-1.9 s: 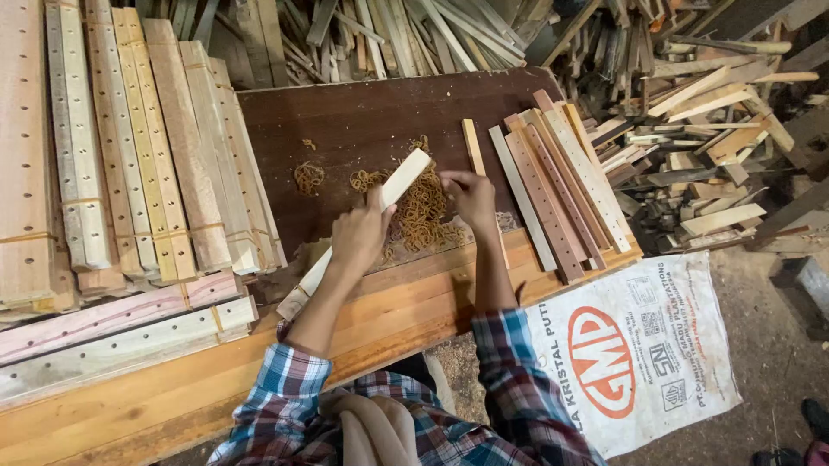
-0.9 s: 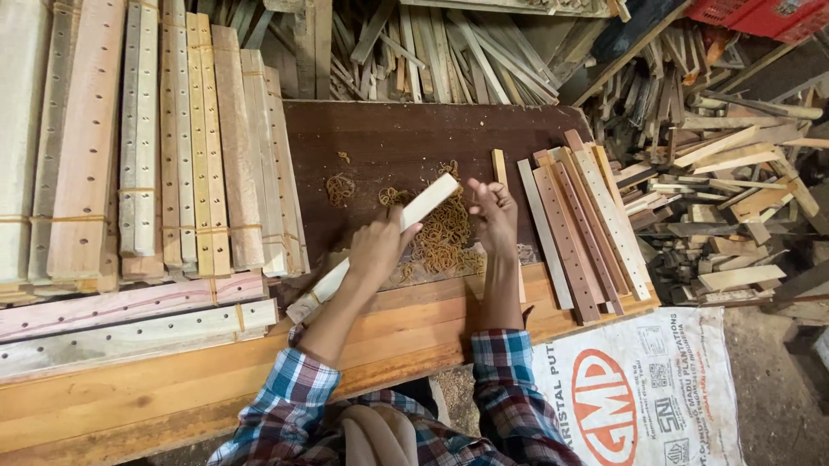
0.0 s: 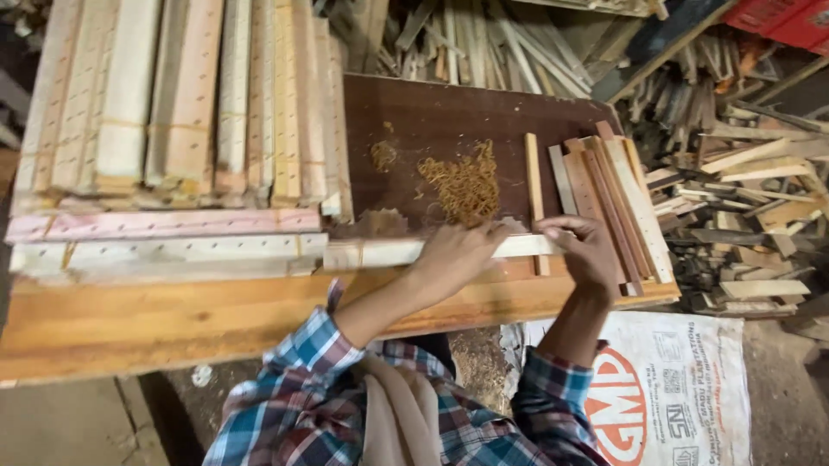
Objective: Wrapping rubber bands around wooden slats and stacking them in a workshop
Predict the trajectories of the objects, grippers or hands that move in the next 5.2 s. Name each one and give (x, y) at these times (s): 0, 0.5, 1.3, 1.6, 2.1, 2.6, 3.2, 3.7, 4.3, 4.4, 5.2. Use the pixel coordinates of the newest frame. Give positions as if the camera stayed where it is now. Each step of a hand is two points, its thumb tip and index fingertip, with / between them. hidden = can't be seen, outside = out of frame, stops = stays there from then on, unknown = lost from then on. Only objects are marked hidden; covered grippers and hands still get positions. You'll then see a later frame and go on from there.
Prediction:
pale cream slat bundle: (443, 250) (375, 99) (193, 72) (238, 68) stops
peach drilled slat bundle: (589, 207) (589, 207) (589, 207) (589, 207) (589, 207) (572, 204) (538, 219) (526, 218) (524, 215) (526, 213) (523, 203)
pile of loose wooden slats: (620, 210) (620, 210) (620, 210) (620, 210) (620, 210) (620, 210) (616, 199) (570, 191) (573, 199) stops
single whitish slat: (566, 201) (566, 201) (566, 201) (566, 201) (566, 201) (566, 201) (566, 201) (525, 203) hidden hidden hidden
left hand: (506, 263)/(508, 237) (386, 125)/(387, 125) (191, 34)/outside (223, 38)/outside (519, 237)/(522, 213) (561, 227)/(550, 228) (553, 217)/(538, 219) (529, 226)/(521, 228) (536, 226)/(524, 225) (536, 226)/(527, 227) (522, 219)/(513, 203)
right hand: (542, 234)/(537, 221) (413, 176)/(412, 130) (162, 101)/(179, 77) (269, 175)/(262, 127) (564, 243)/(574, 232) (570, 228)/(575, 232) (629, 177)/(643, 188) (574, 186)/(593, 179) (565, 217)/(554, 210) (554, 214)/(555, 211) (530, 214)/(519, 229)

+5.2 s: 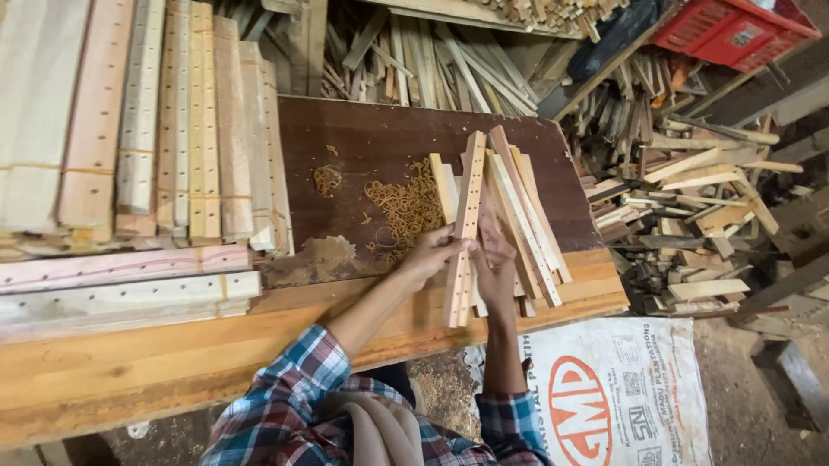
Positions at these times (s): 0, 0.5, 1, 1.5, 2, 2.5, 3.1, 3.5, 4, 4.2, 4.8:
peach drilled slat bundle: (465, 229) (386, 275) (378, 275) (378, 254) (347, 230) (343, 229) (353, 235) (385, 259) (430, 213) (400, 177) (386, 211)
left hand: (467, 244)/(459, 227) (393, 301)/(387, 288) (376, 295)/(378, 272) (414, 246)/(404, 221) (384, 214)/(369, 200) (381, 220)/(368, 209) (393, 226)/(382, 216) (421, 254)/(419, 232) (470, 229)/(474, 205) (406, 185)/(371, 163) (404, 170)/(400, 172)
right hand: (471, 241)/(461, 257) (485, 218)/(482, 195) (463, 220)/(470, 203) (478, 202)/(460, 198) (407, 202)/(410, 201) (418, 188)/(421, 181) (416, 182)/(412, 192) (489, 213)/(470, 211) (509, 244)/(505, 246) (468, 247)/(462, 254) (392, 253)/(366, 257)

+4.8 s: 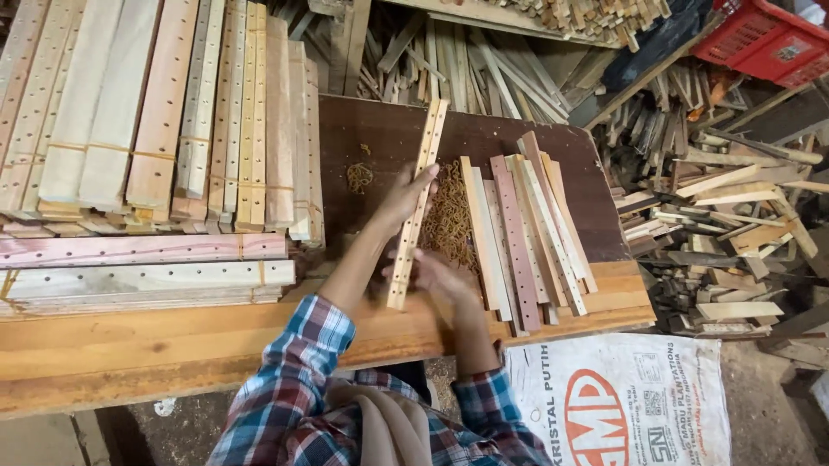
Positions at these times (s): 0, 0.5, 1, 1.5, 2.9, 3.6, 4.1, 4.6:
peach drilled slat bundle: (417, 205) (395, 197) (394, 193) (408, 238) (297, 57) (93, 42) (121, 40) (197, 97)
left hand: (435, 166)/(431, 169) (429, 199)/(408, 191) (418, 201)/(405, 180) (457, 225)/(438, 216) (286, 99)/(294, 49) (53, 62)/(71, 37) (93, 72)/(97, 26) (186, 102)/(119, 29)
right hand: (420, 247)/(393, 251) (430, 194)/(430, 188) (453, 194)/(456, 205) (479, 174)/(473, 175) (341, 169)/(340, 138) (13, 100)/(64, 119) (41, 141)/(96, 139) (246, 95)/(290, 67)

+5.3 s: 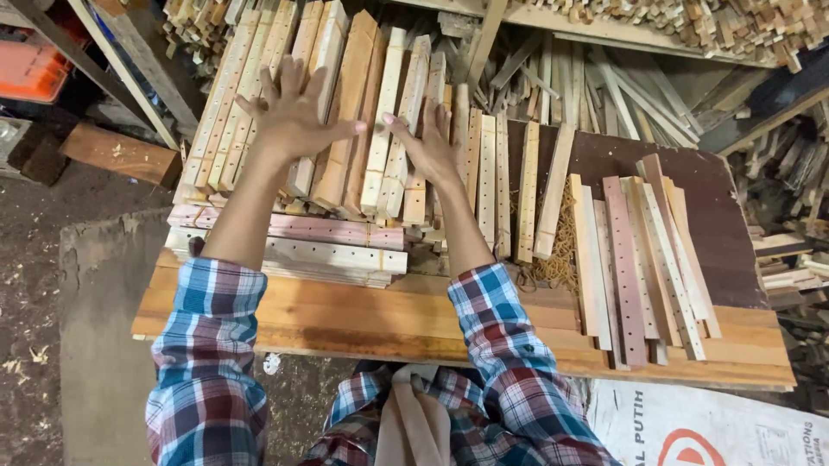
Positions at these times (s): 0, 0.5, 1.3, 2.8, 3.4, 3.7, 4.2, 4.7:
pink drilled slat bundle: (624, 272) (624, 272) (624, 272) (624, 272) (624, 272) (624, 272) (615, 258) (598, 269)
pile of tan rubber bands: (554, 246) (554, 246) hidden (556, 239) (560, 226) (559, 224) (547, 239) (547, 239)
beige slat bundle: (554, 190) (554, 190) (581, 196) (502, 169) (497, 170) (497, 170) (489, 170) (489, 170)
yellowish drilled slat bundle: (527, 192) (527, 192) (534, 196) (475, 168) stops
left hand: (367, 123)/(321, 62) (391, 135)/(357, 78) (448, 188)/(441, 146) (507, 203)/(506, 184) (504, 203)/(502, 183) (504, 199)/(503, 182) (618, 250)/(615, 236) (588, 280)/(579, 258)
right hand: (390, 118)/(434, 96) (395, 114)/(430, 82) (516, 214)/(549, 193) (526, 239)/(525, 229) (528, 254)/(530, 237) (511, 252)/(510, 240) (609, 287)/(628, 274) (580, 278)/(587, 280)

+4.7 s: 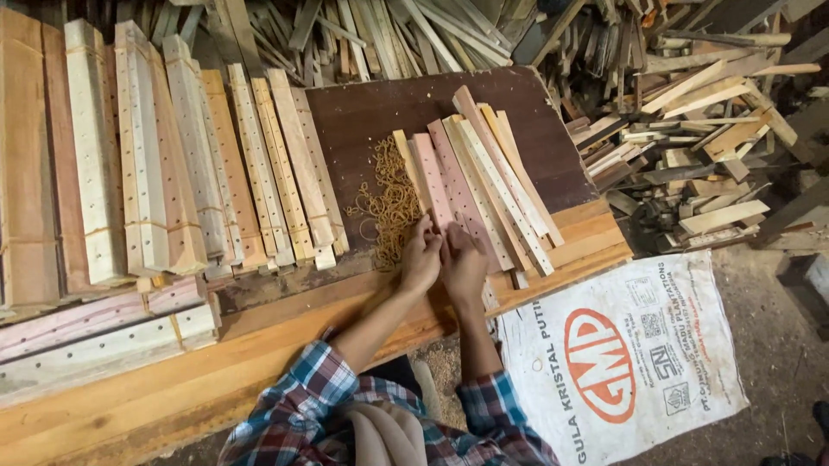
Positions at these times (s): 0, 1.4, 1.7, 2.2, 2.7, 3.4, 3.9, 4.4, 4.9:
pink drilled slat bundle: (451, 220) (456, 225) (452, 217) (462, 224) (359, 229) (344, 242) (334, 244) (337, 242) (345, 235)
left hand: (443, 237)/(430, 216) (451, 240)/(440, 221) (447, 244)/(438, 225) (463, 225)/(435, 193) (369, 250)/(361, 207) (383, 239)/(366, 213) (375, 223)/(357, 208) (381, 227)/(365, 207) (384, 224)/(372, 195)
right hand: (436, 237)/(444, 236) (443, 242)/(454, 250) (446, 241)/(453, 248) (449, 244)/(469, 228) (404, 178)/(406, 149) (400, 168)/(396, 150) (398, 191)/(396, 183) (421, 194)/(417, 186) (450, 230)/(437, 254)

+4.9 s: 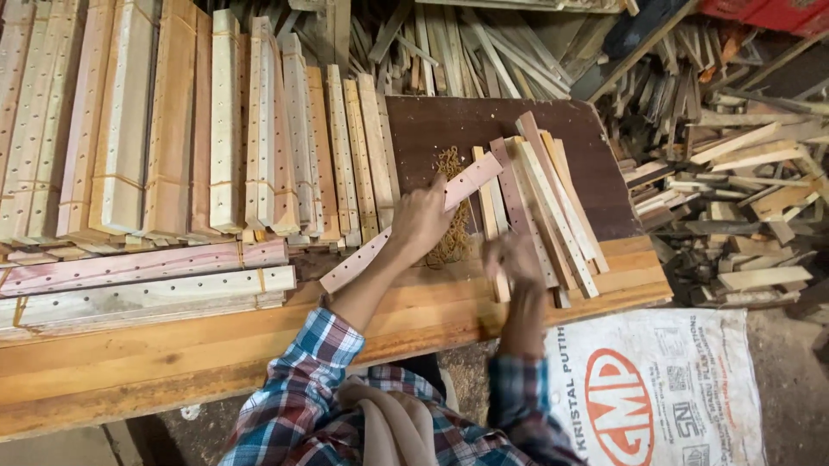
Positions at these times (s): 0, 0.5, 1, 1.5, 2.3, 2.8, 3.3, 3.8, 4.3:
pink drilled slat bundle: (412, 223) (446, 256) (500, 157) (435, 194) (415, 225) (414, 227) (418, 228) (415, 233) (430, 258)
left hand: (453, 216)/(446, 189) (497, 261)/(500, 231) (484, 167)/(475, 125) (477, 199)/(466, 174) (457, 225)/(445, 201) (451, 225)/(441, 201) (454, 225)/(446, 197) (465, 228)/(448, 208) (488, 258)/(475, 243)
right hand: (521, 227)/(503, 248) (528, 224)/(530, 216) (504, 245)/(500, 242) (492, 212)/(479, 192) (509, 187)/(491, 184) (476, 204)/(479, 196) (491, 218)/(492, 207) (487, 253)/(481, 267) (511, 222)/(508, 212)

